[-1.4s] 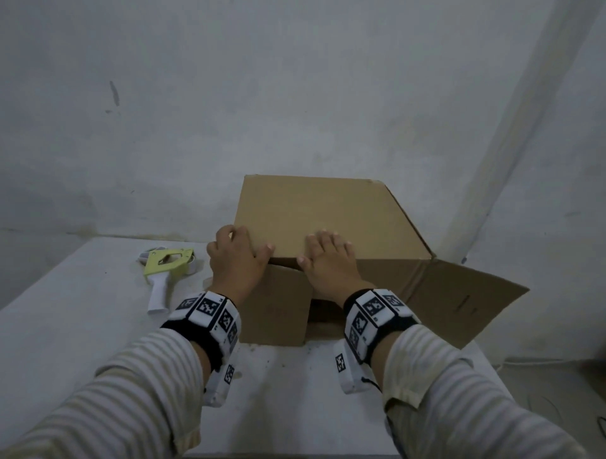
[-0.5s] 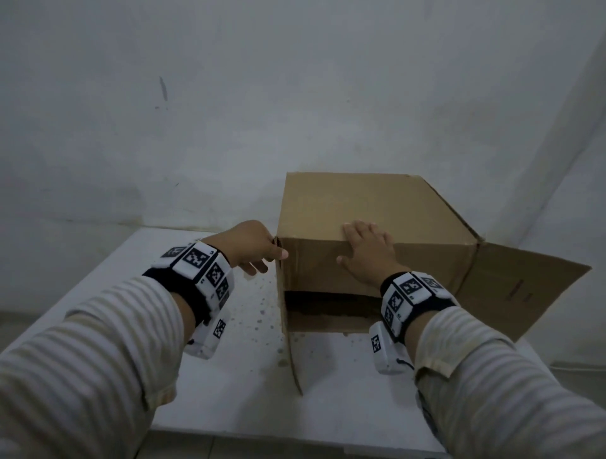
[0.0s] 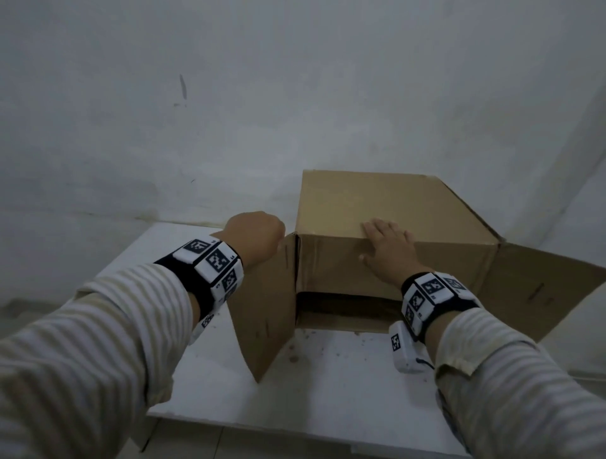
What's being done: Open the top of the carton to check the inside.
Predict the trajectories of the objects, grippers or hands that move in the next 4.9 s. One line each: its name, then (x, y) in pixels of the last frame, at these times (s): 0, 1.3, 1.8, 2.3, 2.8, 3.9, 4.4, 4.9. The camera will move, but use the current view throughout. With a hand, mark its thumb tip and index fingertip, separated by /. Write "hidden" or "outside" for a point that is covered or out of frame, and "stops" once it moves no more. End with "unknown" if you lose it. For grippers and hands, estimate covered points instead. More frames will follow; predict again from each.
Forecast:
brown cardboard box: (390, 249) (390, 248) (391, 251) (398, 259) (395, 245) stops
left hand: (270, 237)/(269, 242) (317, 229)/(319, 219) (315, 228)/(316, 220) (309, 226)/(318, 221) (306, 226)/(314, 219) (325, 217)/(316, 214) (330, 225)/(316, 213) (303, 250)/(315, 215)
right hand: (360, 252)/(365, 218) (365, 278)/(382, 277) (393, 303)/(395, 306) (462, 279)/(451, 275) (418, 198)/(428, 181) (454, 244)/(462, 225) (484, 239)/(483, 224) (500, 249)/(489, 231)

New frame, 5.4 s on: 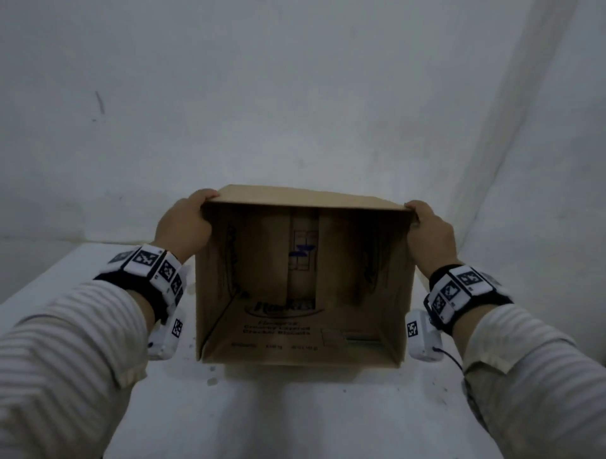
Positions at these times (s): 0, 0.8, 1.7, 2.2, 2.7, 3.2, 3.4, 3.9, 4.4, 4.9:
brown cardboard box: (305, 276) (301, 281) (296, 287) (298, 282) (343, 301) (348, 294) (346, 287) (338, 272) (333, 258) (329, 247)
left hand: (201, 219)/(216, 194) (209, 241)/(205, 183) (211, 267)/(211, 227) (205, 258)/(202, 234) (263, 261)/(244, 251) (281, 258)/(246, 255) (279, 252)/(249, 253) (275, 240)/(249, 241) (274, 228)/(246, 228) (275, 218)/(250, 220)
right hand: (419, 223)/(407, 206) (404, 266)/(415, 218) (391, 288)/(399, 260) (359, 307)/(376, 299) (413, 297)/(431, 302) (414, 289)/(432, 283) (409, 281)/(428, 277) (396, 264)/(413, 260) (387, 248)/(402, 246) (381, 237)/(394, 234)

